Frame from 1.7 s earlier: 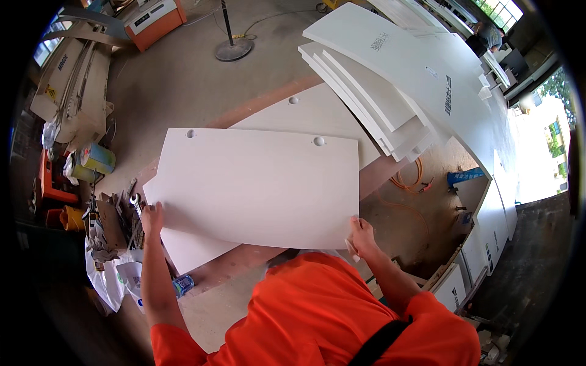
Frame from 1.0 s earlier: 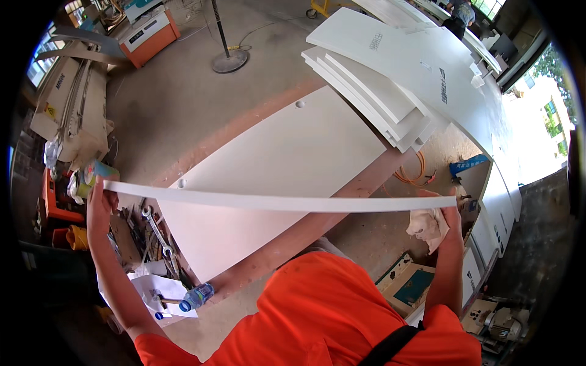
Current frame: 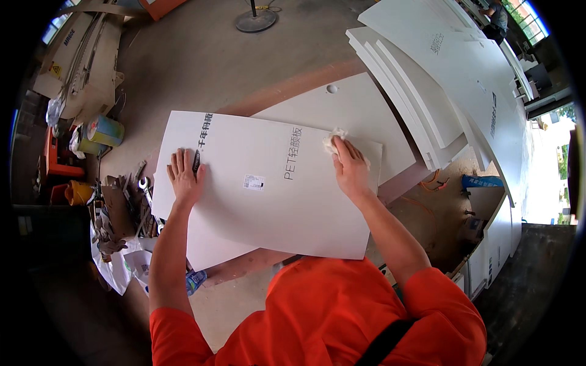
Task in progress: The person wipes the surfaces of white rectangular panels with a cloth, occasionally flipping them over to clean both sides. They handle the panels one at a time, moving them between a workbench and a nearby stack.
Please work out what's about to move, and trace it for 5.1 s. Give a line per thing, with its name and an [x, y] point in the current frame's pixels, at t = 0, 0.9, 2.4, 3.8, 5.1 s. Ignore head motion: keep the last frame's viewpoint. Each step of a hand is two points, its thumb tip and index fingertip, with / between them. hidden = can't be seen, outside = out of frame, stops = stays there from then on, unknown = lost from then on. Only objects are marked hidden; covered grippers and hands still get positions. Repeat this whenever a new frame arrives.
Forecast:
white printed panel: [270, 186] [271, 185] [273, 179] [498, 118] [537, 157]
white printed panel: [458, 73] [458, 73] [458, 73] [458, 73] [528, 75]
off-white wiping cloth: [337, 143] [357, 242] hidden [499, 211] hidden
left hand: [202, 166]/[185, 150] [201, 166]/[183, 152] [265, 239]/[277, 239] [473, 138]/[459, 150] [530, 103]/[523, 97]
right hand: [330, 160]/[337, 140] [332, 265]/[352, 242] [363, 204]/[362, 214] [516, 195]/[511, 189] [527, 219]/[525, 211]

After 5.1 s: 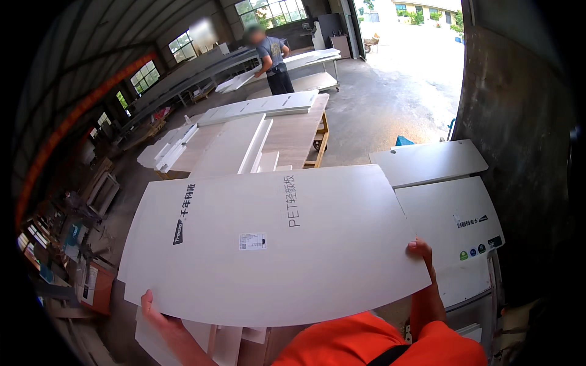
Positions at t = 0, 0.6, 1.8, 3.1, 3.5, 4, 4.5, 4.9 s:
white printed panel: [270, 242] [392, 146] [316, 133] [302, 141] [301, 139] [296, 137] stops
white printed panel: [125, 265] [303, 126] [273, 115] [261, 126] [260, 124] [256, 126] [255, 133] [257, 135]
wood-topped yellow trolley table: [256, 139] [256, 139] [256, 139] [264, 105] [267, 110] [267, 111] [263, 111] [257, 117]
left hand: [148, 289]/[155, 278] [315, 150]/[319, 149] [304, 164]/[308, 165] [306, 172]/[304, 185] [289, 180]/[290, 196] [294, 191]/[297, 204] [307, 187]/[314, 197] [314, 177]/[320, 183]
right hand: [415, 243]/[402, 240] [484, 195]/[478, 193] [359, 133]/[359, 137] [342, 143]/[347, 153] [343, 135]/[348, 144] [336, 133]/[338, 139] [337, 131]/[342, 138] [335, 140]/[338, 146]

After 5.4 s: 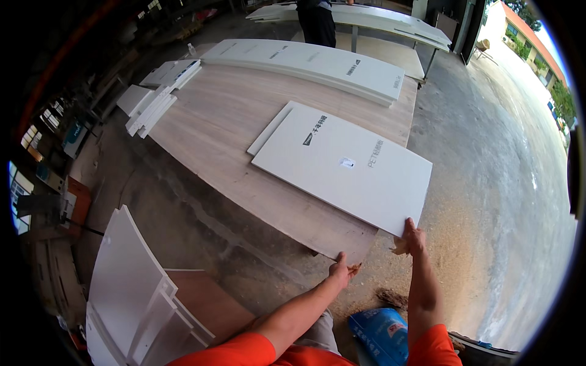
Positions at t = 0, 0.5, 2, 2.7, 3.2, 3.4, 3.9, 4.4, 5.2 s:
white printed panel: [346, 163] [326, 194] [290, 167] [203, 159] [201, 136] [192, 137] [195, 136] [196, 151] [186, 132]
white printed panel: [269, 130] [271, 133] [271, 133] [271, 133] [348, 158] [342, 161] [337, 163] [331, 183] [309, 176]
off-white wiping cloth: [400, 245] [350, 300] [353, 258] [287, 240] [416, 235] [423, 237] hidden hidden hidden
wood-topped yellow trolley table: [270, 119] [238, 86] stops
left hand: [342, 253]/[347, 260] [317, 246]/[321, 252] [268, 223]/[272, 222] [222, 221]/[216, 227] [201, 201]/[192, 208] [194, 200]/[192, 206] [191, 197]/[189, 206] [197, 222]/[203, 228] [181, 185]/[182, 193]
right hand: [406, 218]/[402, 230] [366, 278]/[361, 284] [347, 232]/[343, 236] [284, 215]/[288, 219] [420, 213]/[424, 221] [431, 216]/[436, 224] [412, 235]/[416, 239] [388, 246]/[394, 249] [349, 254]/[359, 258]

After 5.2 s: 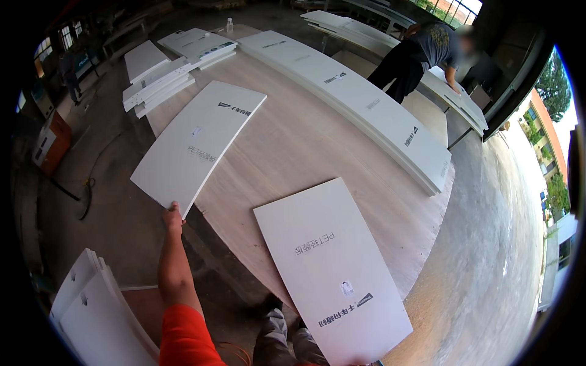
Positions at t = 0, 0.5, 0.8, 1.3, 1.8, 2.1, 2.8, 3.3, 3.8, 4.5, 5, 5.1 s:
white printed panel: [199, 140] [203, 134] [200, 133] [200, 126] [193, 122] stops
white printed panel: [331, 270] [308, 246] [288, 237] [294, 232] [278, 214] [264, 202] [276, 174] stops
off-white wiping cloth: hidden [345, 332] [318, 328] [326, 322] [299, 303] [314, 310] hidden hidden hidden hidden hidden hidden
left hand: [174, 200]/[173, 206] [218, 254]/[224, 263] [203, 217]/[188, 203] [178, 197]/[173, 183] [246, 235]/[224, 222] [308, 280]/[281, 263] unknown
right hand: [339, 345]/[343, 344] [342, 314]/[364, 311] [316, 307]/[343, 303] [325, 301]/[350, 300] [302, 283]/[318, 287] [314, 284]/[313, 285] unknown

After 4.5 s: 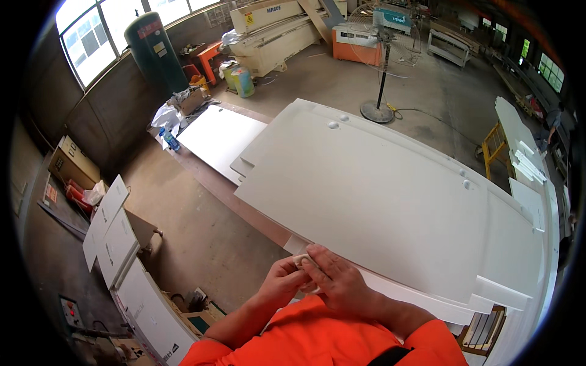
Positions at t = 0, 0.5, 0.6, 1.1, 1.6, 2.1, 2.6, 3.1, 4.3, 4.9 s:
off-white wiping cloth: [306, 273] [282, 191] [280, 172] [276, 160] [322, 141] [277, 143] [183, 125] [219, 150] [193, 121] [216, 112]
blue plastic bottle: [170, 140] [170, 140] [170, 140] [170, 140] [170, 140] [174, 143] [170, 145] [191, 149] [176, 136] [169, 139]
left hand: [304, 271]/[313, 265] [214, 236]/[222, 237] [216, 233]/[225, 235] [240, 192]/[262, 208] [186, 152]/[189, 153] [180, 138]/[172, 140] [176, 153]/[174, 142] [201, 164]/[205, 145] [181, 147]/[181, 137] [177, 148]/[171, 143]
right hand: [313, 288]/[308, 260] [275, 206]/[287, 179] [273, 185]/[285, 161] [270, 172]/[282, 153] [319, 144]/[330, 131] [280, 130]/[286, 131] [182, 128]/[184, 128] [217, 145]/[220, 155] [190, 120]/[194, 124] [209, 116]/[220, 107]

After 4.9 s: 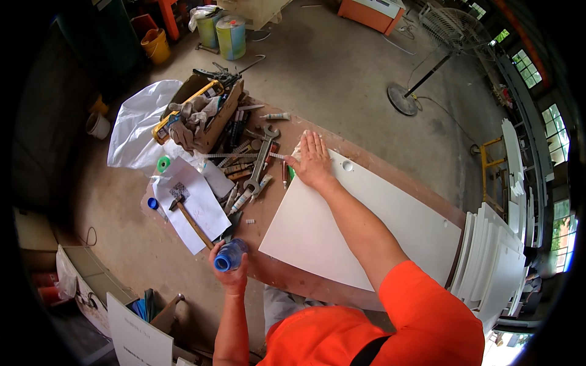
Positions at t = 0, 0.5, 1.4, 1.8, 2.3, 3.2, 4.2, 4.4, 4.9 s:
off-white wiping cloth: [300, 151] [287, 167] [360, 280] [359, 274] [418, 213] [444, 285] [406, 290] [439, 298] [421, 290]
left hand: [246, 255]/[219, 244] [245, 259]/[218, 250] [240, 264]/[260, 255] [277, 266]/[285, 265] [322, 218]/[316, 200] [318, 216]/[311, 196] stops
right hand: [285, 162]/[302, 137] [274, 177]/[294, 149] [346, 294]/[365, 271] [339, 284]/[359, 266] [398, 209]/[415, 197] [431, 274]/[445, 277] [386, 289]/[410, 280] [424, 282]/[439, 286] [406, 282]/[425, 280]

